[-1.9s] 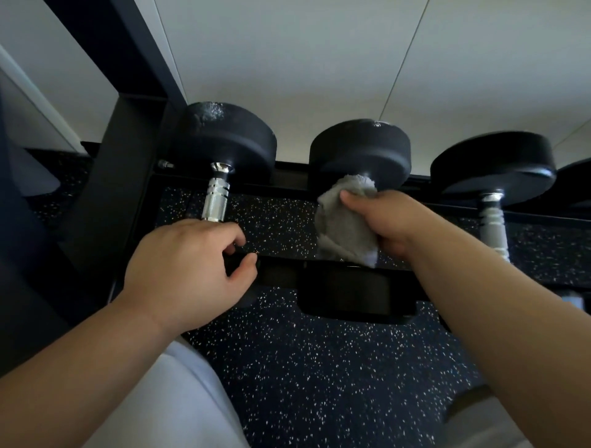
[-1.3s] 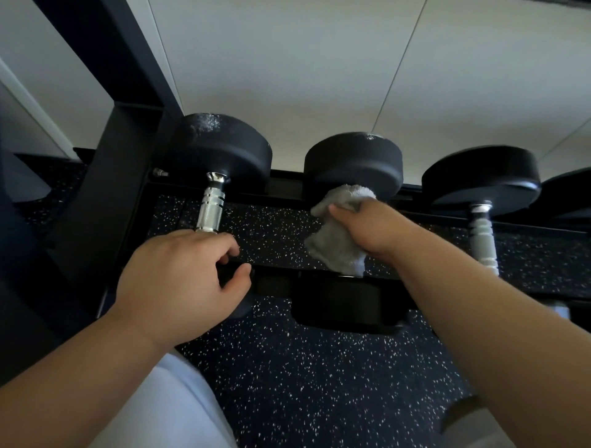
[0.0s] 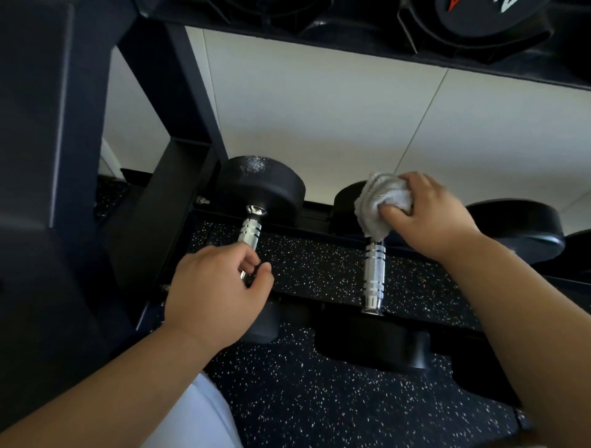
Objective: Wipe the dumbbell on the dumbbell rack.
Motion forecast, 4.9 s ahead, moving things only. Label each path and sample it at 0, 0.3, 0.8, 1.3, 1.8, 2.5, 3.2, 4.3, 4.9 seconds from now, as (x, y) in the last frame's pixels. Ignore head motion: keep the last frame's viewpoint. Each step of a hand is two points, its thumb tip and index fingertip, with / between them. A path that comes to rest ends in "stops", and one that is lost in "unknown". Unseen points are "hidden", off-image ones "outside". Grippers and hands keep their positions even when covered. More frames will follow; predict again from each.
gray cleaning rag: (380, 203) (328, 215) (333, 216) (355, 203) (279, 181) (243, 177) (225, 183) (231, 187) (284, 217)
left hand: (269, 263)/(262, 269) (267, 266)/(257, 274) (265, 266)/(255, 269) (252, 255)/(241, 253) (248, 257)/(238, 249) (234, 254)/(225, 241) (214, 245)/(212, 241) (213, 253)/(213, 243) (209, 245)/(220, 250)
right hand: (382, 203)/(394, 188) (337, 213)/(333, 197) (334, 195)/(344, 198) (373, 185)/(376, 187) (283, 186)/(284, 166) (261, 150)/(266, 160) (226, 192)/(235, 149) (209, 192)/(230, 159) (280, 204)/(303, 217)

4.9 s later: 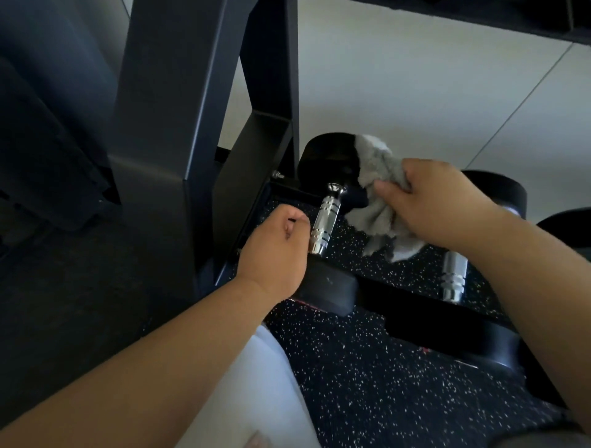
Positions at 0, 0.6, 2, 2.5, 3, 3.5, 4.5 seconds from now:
gray cleaning rag: (380, 199) (287, 269) (332, 289) (306, 275) (495, 321) (453, 291) outside
left hand: (301, 217)/(310, 223) (242, 204)/(274, 206) (275, 244)/(293, 239) (290, 219)/(308, 251) (370, 247)/(353, 254) (366, 253)/(347, 263) (538, 318)/(528, 324)
right hand: (378, 185)/(400, 200) (276, 284)/(278, 248) (329, 312)/(350, 266) (310, 300)/(320, 256) (563, 292)/(551, 279) (383, 336)/(387, 317) outside

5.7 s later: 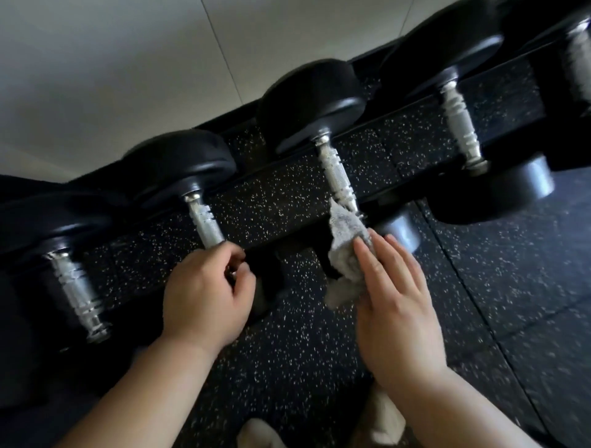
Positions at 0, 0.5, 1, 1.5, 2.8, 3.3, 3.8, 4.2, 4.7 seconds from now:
gray cleaning rag: (347, 251) (574, 385) hidden hidden outside outside outside outside outside
left hand: (244, 265)/(242, 264) (274, 393)/(246, 331) unknown
right hand: (372, 298)/(364, 242) outside unknown

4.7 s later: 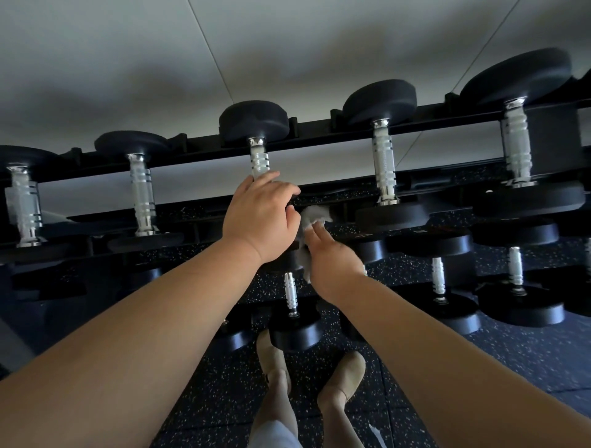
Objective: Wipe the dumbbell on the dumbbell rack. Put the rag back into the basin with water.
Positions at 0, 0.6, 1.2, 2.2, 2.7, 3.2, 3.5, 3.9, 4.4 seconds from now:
gray cleaning rag: (311, 231) (330, 244) (318, 278) outside outside outside outside outside outside
left hand: (286, 205)/(292, 195) (288, 208)/(291, 201) (228, 297)/(234, 271) (422, 339)/(417, 298) outside outside outside outside outside
right hand: (320, 262)/(307, 223) (347, 254)/(341, 225) (326, 305)/(324, 288) outside outside outside outside outside outside

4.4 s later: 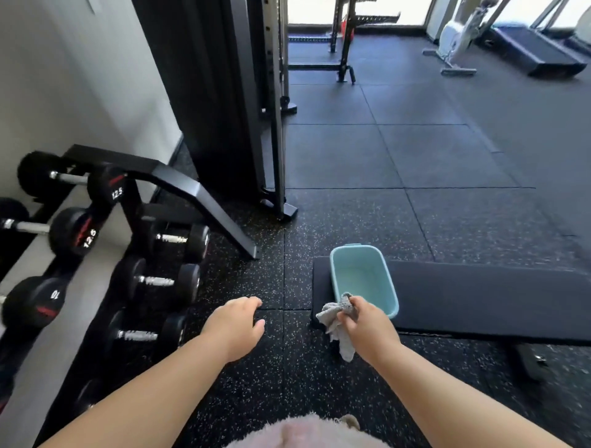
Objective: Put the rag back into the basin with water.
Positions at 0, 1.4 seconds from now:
gray cleaning rag: (337, 322) (378, 259)
left hand: (264, 315)/(262, 299) (349, 257)/(342, 255)
right hand: (341, 311)/(344, 308) (386, 261)/(383, 261)

